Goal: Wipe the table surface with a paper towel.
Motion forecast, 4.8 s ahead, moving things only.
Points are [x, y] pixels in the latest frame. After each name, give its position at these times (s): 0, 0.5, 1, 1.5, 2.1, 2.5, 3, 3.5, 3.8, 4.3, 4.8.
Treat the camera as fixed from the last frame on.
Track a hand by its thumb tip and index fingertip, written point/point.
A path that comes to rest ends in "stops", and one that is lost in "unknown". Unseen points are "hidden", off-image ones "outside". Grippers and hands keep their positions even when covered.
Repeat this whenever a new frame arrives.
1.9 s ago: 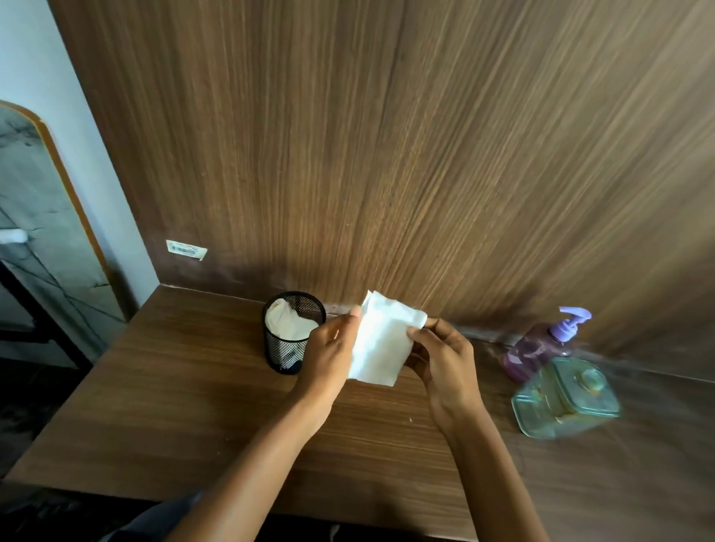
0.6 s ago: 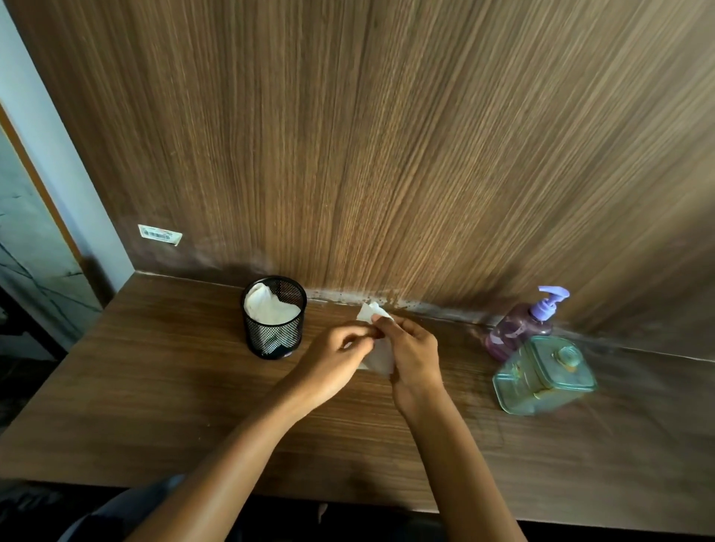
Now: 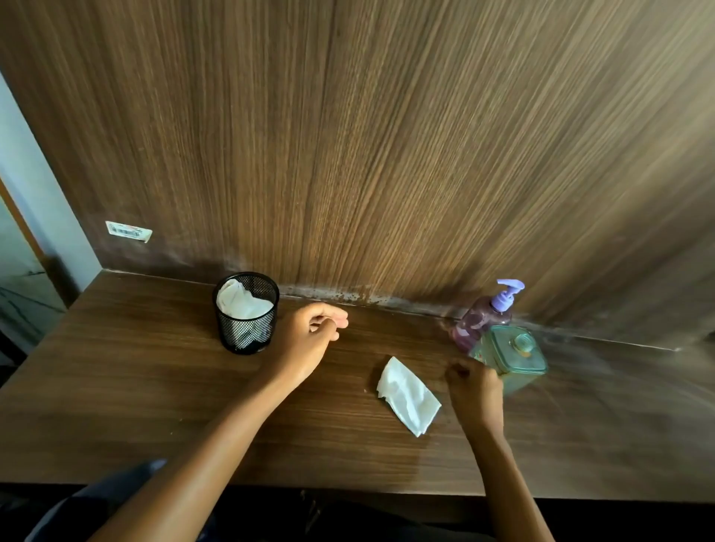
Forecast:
white paper towel: [409, 396] [407, 384] [376, 385] [387, 341] [429, 346] [408, 351] [347, 349] [344, 344] [380, 417] [389, 457] [322, 364]
black mesh holder with tissues: [246, 313] [246, 313] [246, 313] [246, 313] [246, 313] [246, 313] [246, 313] [250, 311] [247, 312] [249, 312] [249, 286]
left hand: [331, 317]/[348, 315] [326, 320]/[345, 318] [323, 318]/[340, 314] [320, 313]/[336, 309] [323, 312]/[337, 308] [322, 315]/[337, 311] [311, 313]/[326, 308] [258, 330]/[231, 273] [252, 332]/[246, 302] [259, 325]/[247, 318] [259, 302]/[247, 296]
right hand: [454, 375]/[444, 374] [366, 380]/[406, 362] [332, 407]/[370, 362] [337, 345]/[382, 325] [383, 341]/[427, 331] [371, 364]/[401, 334] [297, 369]/[336, 331] [291, 358]/[336, 325] [330, 457]/[379, 395] [335, 490]/[374, 438] [266, 390]/[312, 343]

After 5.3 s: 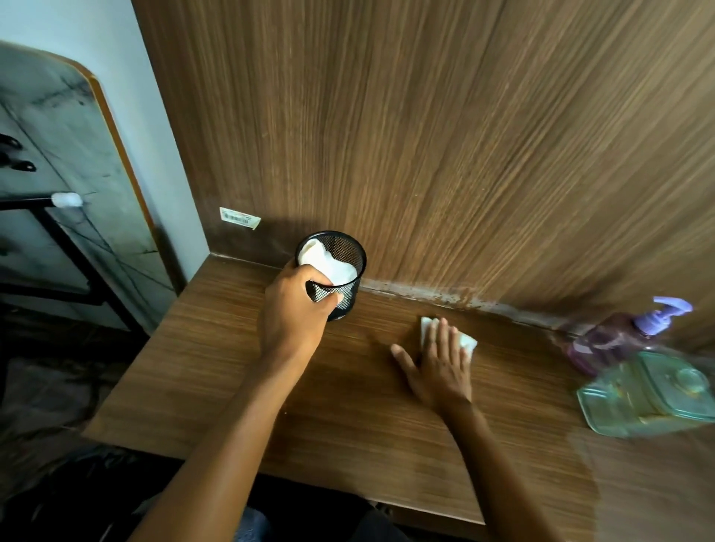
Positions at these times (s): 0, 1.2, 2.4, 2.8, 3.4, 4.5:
white paper towel: [447, 339] [393, 367] hidden [373, 355] [356, 396] [563, 449]
black mesh holder with tissues: [331, 274] [356, 261] [366, 263] [367, 283] [365, 310] [362, 309]
left hand: [339, 292]/[329, 284] [365, 286]/[354, 279] [371, 291]/[362, 282] [373, 308]/[365, 299] [367, 333]/[363, 319] [394, 318]/[374, 266]
right hand: [396, 346]/[438, 318] [346, 387]/[378, 338] unknown

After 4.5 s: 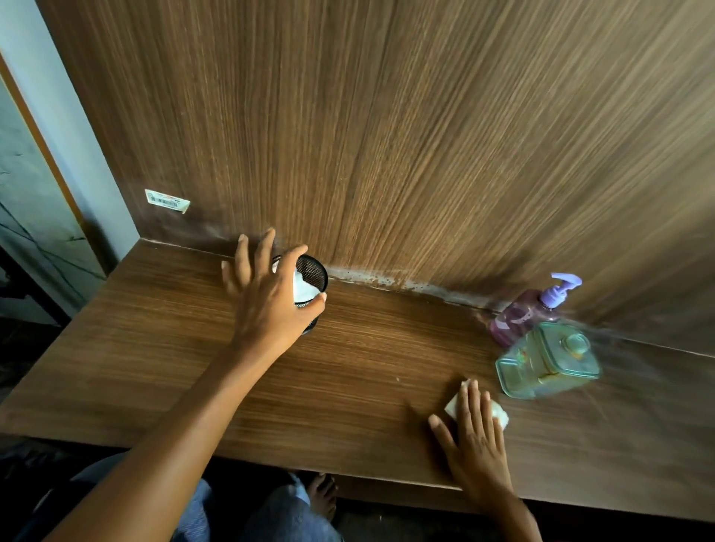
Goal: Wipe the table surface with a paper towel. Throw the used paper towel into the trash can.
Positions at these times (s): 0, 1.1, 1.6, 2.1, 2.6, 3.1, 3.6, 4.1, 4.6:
white paper towel: [477, 411] [341, 378] [357, 360] [355, 347] [347, 343] [158, 309] [64, 485] [78, 518] [78, 522]
left hand: [321, 298]/[302, 248] [310, 337]/[320, 345] [330, 359]/[324, 350] [329, 373]/[334, 326] [323, 351]/[325, 335] outside outside outside outside
right hand: [432, 413]/[470, 377] [337, 382]/[324, 367] [352, 356]/[350, 354] [347, 369]/[343, 352] [328, 358]/[330, 351] outside outside outside outside

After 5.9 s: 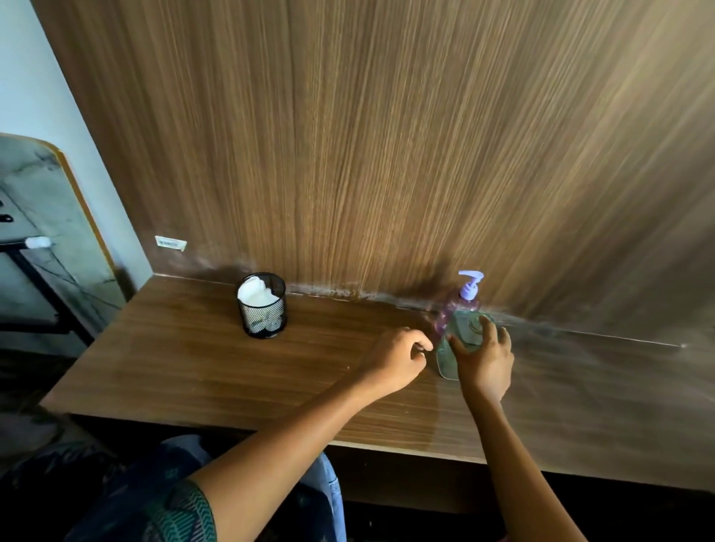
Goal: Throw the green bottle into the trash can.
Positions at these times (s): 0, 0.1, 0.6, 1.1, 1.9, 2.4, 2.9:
green translucent bottle: [460, 342] [461, 344] [397, 329] [227, 338] outside [65, 538] outside
left hand: [418, 353]/[431, 348] [415, 351]/[427, 345] [397, 356]/[390, 277] [206, 358]/[214, 279] outside outside/[37, 525] outside/[57, 527]
right hand: [450, 337]/[480, 319] [455, 336]/[483, 320] [394, 322]/[411, 286] [210, 352]/[209, 260] [25, 415]/[51, 391] [51, 406]/[68, 402] [54, 405]/[69, 404]

